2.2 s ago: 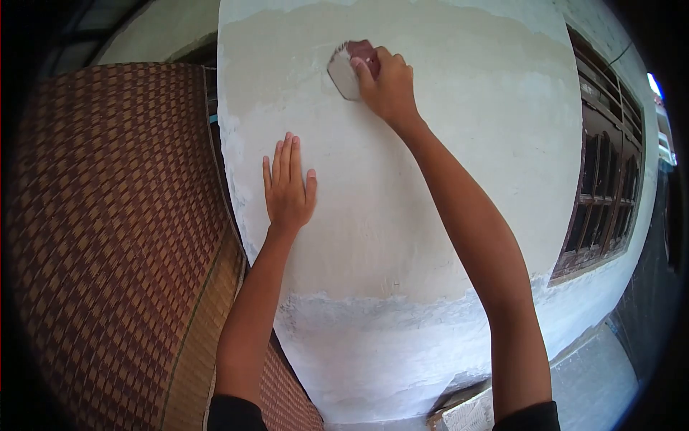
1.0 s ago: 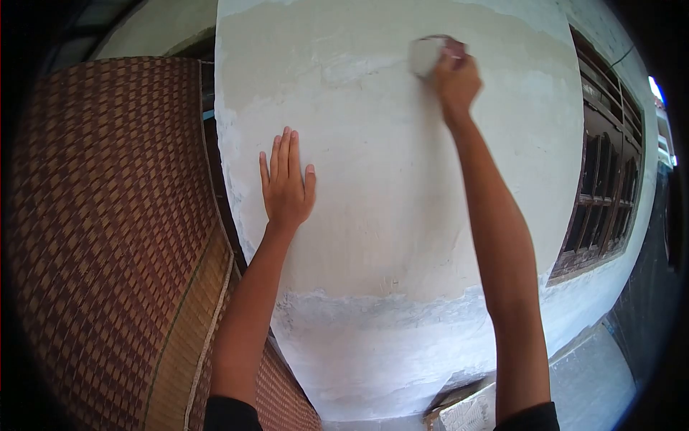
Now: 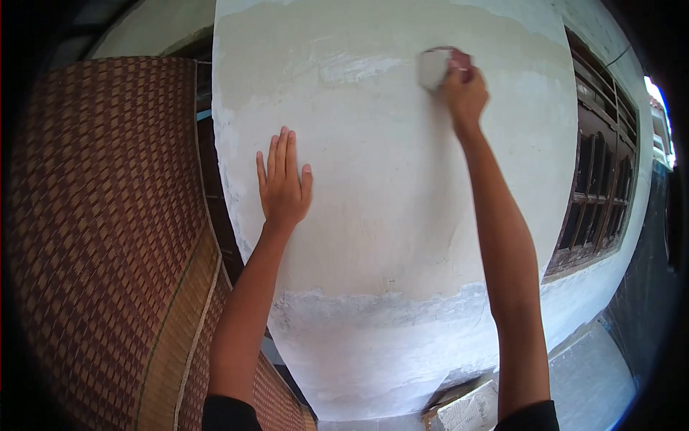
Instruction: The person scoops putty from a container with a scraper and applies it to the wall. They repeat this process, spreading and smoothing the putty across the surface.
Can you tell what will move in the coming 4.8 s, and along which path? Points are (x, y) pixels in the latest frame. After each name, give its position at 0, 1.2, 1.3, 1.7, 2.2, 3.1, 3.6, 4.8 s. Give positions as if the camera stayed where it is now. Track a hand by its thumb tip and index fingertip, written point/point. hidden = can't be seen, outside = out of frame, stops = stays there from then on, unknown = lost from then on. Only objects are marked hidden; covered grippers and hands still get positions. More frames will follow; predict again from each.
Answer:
dark red putty scraper: (445, 68) (394, 52) (332, 64) (440, 40) (476, 59) (510, 182) (523, 328) (469, 397)
right hand: (453, 64)/(457, 71) (403, 45)/(409, 45) (338, 55)/(351, 47) (449, 34)/(450, 41) (481, 52)/(483, 60) (523, 178)/(515, 181) (530, 324)/(525, 324) (473, 398)/(471, 397)

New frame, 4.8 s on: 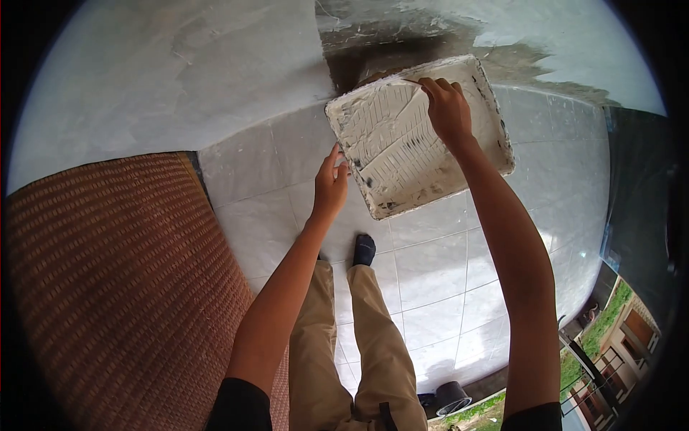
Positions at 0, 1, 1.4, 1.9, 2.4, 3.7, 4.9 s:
dark red putty scraper: (419, 84) (359, 154) (370, 152) (388, 155) (524, 103) hidden hidden
left hand: (344, 164)/(337, 143) (340, 166)/(341, 146) (341, 166)/(342, 145) (330, 163)/(329, 143) (250, 36)/outside unknown
right hand: (429, 88)/(424, 83) (368, 154)/(368, 149) (377, 146)/(377, 144) (400, 145)/(394, 148) (559, 112)/(524, 61) unknown

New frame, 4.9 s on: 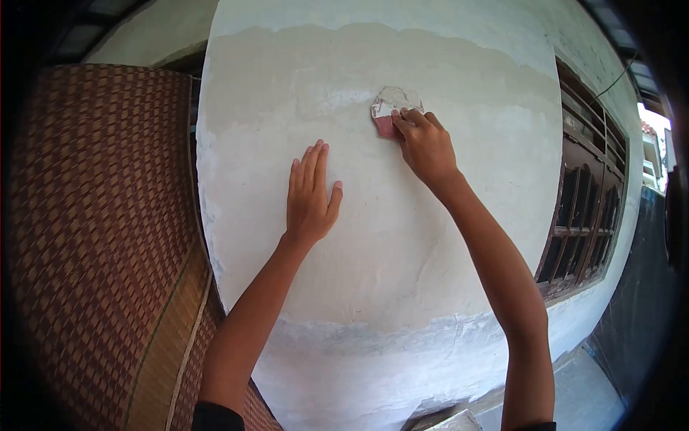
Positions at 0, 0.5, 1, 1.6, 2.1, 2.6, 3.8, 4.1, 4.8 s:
dark red putty scraper: (394, 111) (397, 156) (420, 99) (472, 107) (438, 111) (441, 119) (482, 111) (418, 102) (438, 112)
right hand: (409, 132)/(399, 115) (412, 175)/(403, 163) (424, 99)/(428, 103) (479, 106)/(486, 113) (446, 111)/(457, 114) (451, 116)/(460, 118) (490, 109)/(496, 116) (429, 99)/(437, 99) (449, 110)/(457, 112)

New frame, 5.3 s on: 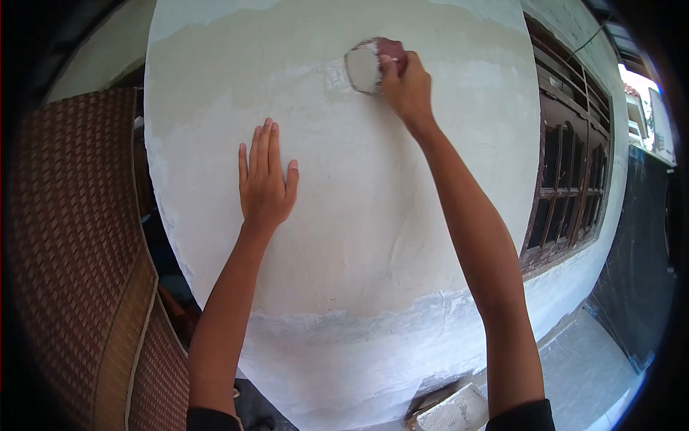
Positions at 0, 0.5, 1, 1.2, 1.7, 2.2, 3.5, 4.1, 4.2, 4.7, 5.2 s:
dark red putty scraper: (374, 65) (349, 56) (366, 46) (333, 56) (356, 58) (393, 49) (359, 68) (386, 75) (431, 79) (410, 63) (362, 56)
right hand: (384, 56)/(397, 60) (360, 48)/(368, 49) (380, 40)/(384, 44) (342, 47)/(354, 48) (372, 51)/(379, 54) (406, 43)/(410, 48) (372, 60)/(383, 63) (398, 70)/(406, 72) (443, 77)/(446, 81) (421, 59)/(427, 63) (372, 48)/(383, 48)

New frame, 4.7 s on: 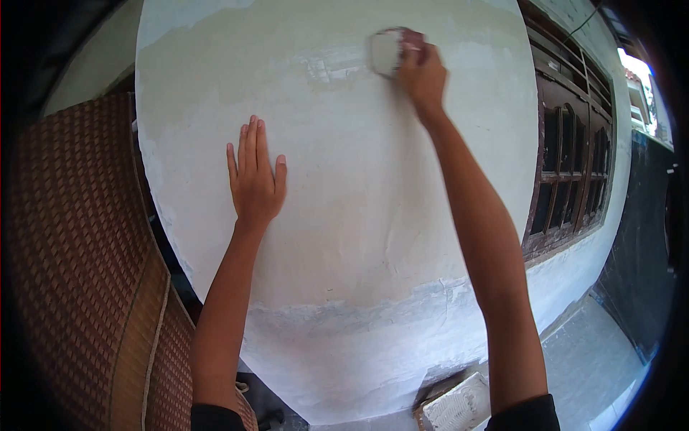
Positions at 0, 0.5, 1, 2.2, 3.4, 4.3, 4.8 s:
dark red putty scraper: (396, 52) (347, 49) (337, 41) (343, 54) (496, 234) (490, 385) (477, 399)
right hand: (406, 47)/(415, 51) (356, 40)/(368, 39) (349, 32)/(357, 33) (358, 46)/(368, 44) (503, 233)/(499, 230) (494, 383)/(494, 381) (478, 398)/(482, 395)

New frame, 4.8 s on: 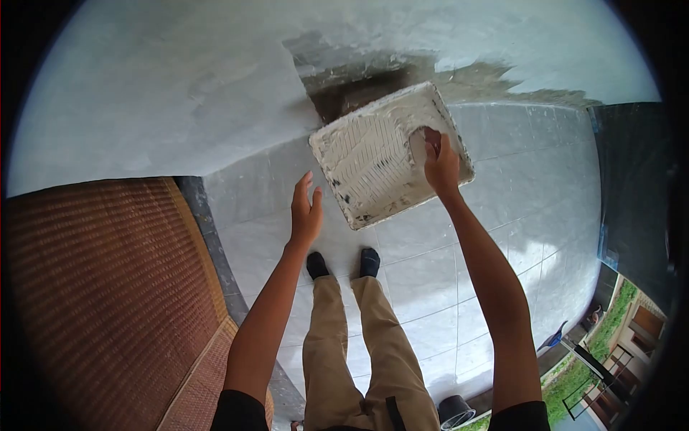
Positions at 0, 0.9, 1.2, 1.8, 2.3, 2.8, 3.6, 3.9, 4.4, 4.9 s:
dark red putty scraper: (425, 145) (393, 115) (380, 130) (387, 142) (386, 141) (376, 123) (336, 168) (343, 169) (353, 153) hidden
left hand: (318, 189)/(310, 173) (327, 180)/(317, 166) (323, 180)/(316, 167) (324, 180)/(317, 165) (324, 182)/(318, 167) (323, 182)/(317, 165) (318, 181)/(317, 167) (316, 180)/(316, 167) (291, 164)/(292, 144) unknown
right hand: (428, 144)/(437, 139) (398, 121)/(398, 115) (384, 133)/(386, 128) (390, 140)/(396, 136) (388, 139)/(393, 136) (384, 134)/(378, 122) (341, 166)/(342, 161) (344, 165)/(344, 164) (364, 148)/(355, 143) unknown

